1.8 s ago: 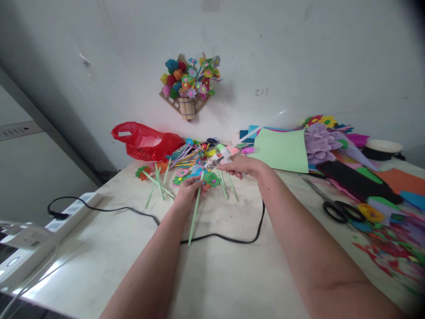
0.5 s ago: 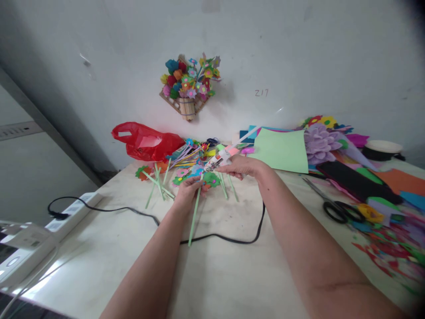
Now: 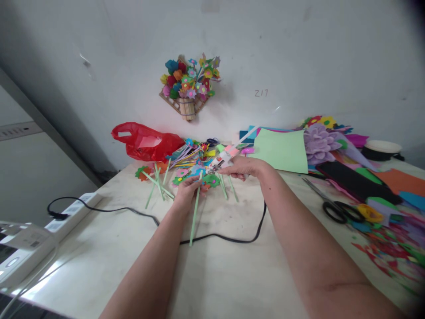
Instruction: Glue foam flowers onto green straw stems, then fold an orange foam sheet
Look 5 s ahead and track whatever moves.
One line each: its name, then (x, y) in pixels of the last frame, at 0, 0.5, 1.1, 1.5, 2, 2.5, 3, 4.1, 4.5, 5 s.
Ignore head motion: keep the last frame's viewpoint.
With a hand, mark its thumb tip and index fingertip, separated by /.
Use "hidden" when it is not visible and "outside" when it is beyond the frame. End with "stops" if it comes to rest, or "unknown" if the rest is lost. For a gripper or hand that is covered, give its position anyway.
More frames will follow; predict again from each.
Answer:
white hot glue gun: (222, 160) (234, 165) (237, 173) (241, 174) (245, 175) stops
green foam flower: (212, 180) (212, 180) (212, 180) (212, 180) (212, 180) (212, 180) (212, 174) (206, 165) (202, 167) (201, 168)
right hand: (217, 173)/(227, 173) (240, 171)/(239, 167) (243, 168)/(239, 161) (221, 179)/(216, 176) (217, 181)/(214, 183) (218, 181)/(216, 184) (216, 172)/(214, 174) (210, 163)/(211, 166) (206, 168)/(204, 167) (205, 170)/(203, 170)

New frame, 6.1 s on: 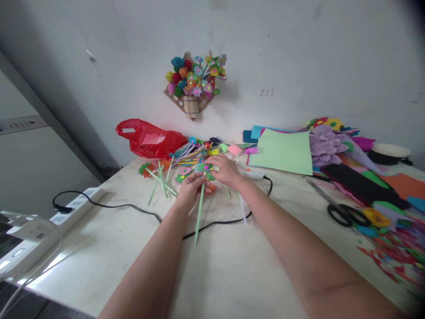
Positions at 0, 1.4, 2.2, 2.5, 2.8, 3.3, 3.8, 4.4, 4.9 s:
light green straw stem: (200, 208) (201, 212) (203, 212) (194, 215) (191, 215) (193, 215) (196, 213) (202, 208) (203, 207)
right hand: (212, 170)/(203, 164) (209, 171)/(204, 171) (208, 174)/(202, 168) (207, 172)/(203, 166) (206, 171)/(204, 168) (207, 173)/(206, 170) (208, 171)/(204, 171) (208, 170)/(209, 172) (208, 169)/(209, 173)

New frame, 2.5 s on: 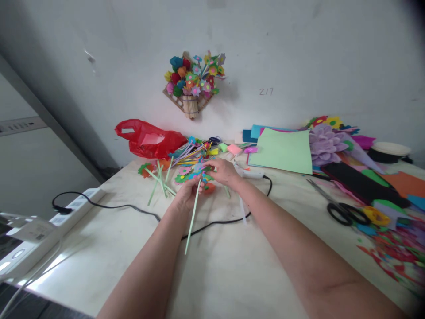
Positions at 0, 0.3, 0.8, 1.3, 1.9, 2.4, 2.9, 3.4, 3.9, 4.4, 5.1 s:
light green straw stem: (193, 215) (190, 215) (192, 215) (196, 213) (201, 208) (203, 207) (203, 206) (204, 206) (203, 205) (203, 207) (206, 210)
right hand: (206, 172)/(202, 166) (206, 171)/(203, 168) (207, 172)/(205, 170) (207, 171)/(203, 171) (207, 170)/(208, 172) (207, 169)/(208, 173) (206, 169)/(208, 172) (203, 166)/(208, 172) (208, 159)/(204, 163) (211, 159)/(203, 158) (208, 165)/(207, 169)

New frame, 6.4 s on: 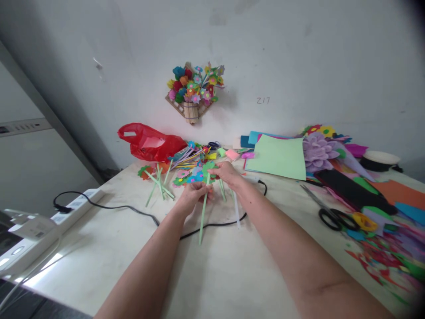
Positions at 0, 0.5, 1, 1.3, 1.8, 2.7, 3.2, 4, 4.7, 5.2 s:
light green straw stem: (204, 209) (200, 202) (197, 200) (200, 194) (196, 184) (195, 189) (194, 192) (198, 193) (196, 193) (194, 195)
green foam flower: (209, 167) (206, 164) (207, 167) hidden hidden (208, 157) (207, 158) (210, 158) (209, 160) (210, 161)
left hand: (212, 185)/(211, 192) (208, 183)/(204, 188) (204, 179)/(203, 184) (206, 181)/(206, 184) (199, 174)/(203, 181) (203, 179)/(205, 185) (201, 179)/(204, 184) (206, 180)/(205, 185) (203, 180)/(204, 187) (202, 179)/(204, 184)
right hand: (204, 170)/(211, 173) (211, 185)/(205, 170) (204, 171)/(206, 179) (199, 166)/(201, 172) (206, 161)/(203, 163) (199, 165)/(202, 174) (210, 162)/(211, 157) (212, 161)/(207, 155) (211, 164)/(211, 169) (213, 166)/(216, 172)

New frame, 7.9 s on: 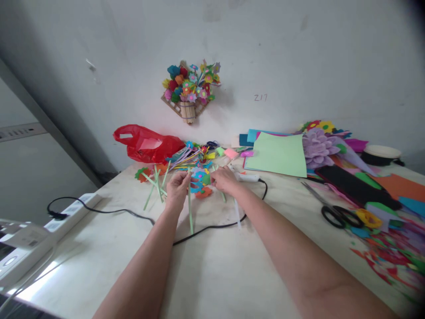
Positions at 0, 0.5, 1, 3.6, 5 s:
white hot glue gun: (244, 177) (244, 177) (244, 177) (238, 151) (230, 159)
light green straw stem: (190, 202) (190, 205) (192, 208) hidden (192, 182)
green foam flower: (191, 168) (193, 169) (199, 170) hidden (201, 172)
left hand: (193, 173)/(193, 177) (197, 176)/(195, 175) (203, 178)/(201, 177) unknown
right hand: (215, 181)/(212, 183) (212, 167)/(209, 167) (205, 163)/(203, 164) (232, 161)/(235, 164) (227, 171)/(236, 175)

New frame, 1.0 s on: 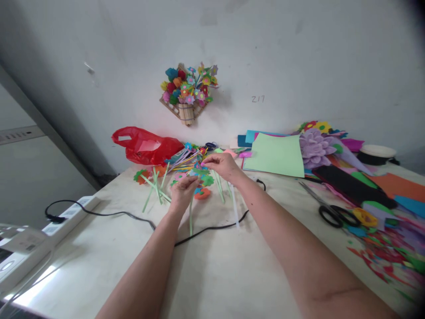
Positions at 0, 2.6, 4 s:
white hot glue gun: (248, 178) (236, 153) (228, 160)
light green straw stem: (191, 209) hidden (191, 183)
right hand: (203, 165)/(202, 165) (230, 162)/(233, 165) (225, 172)/(234, 176)

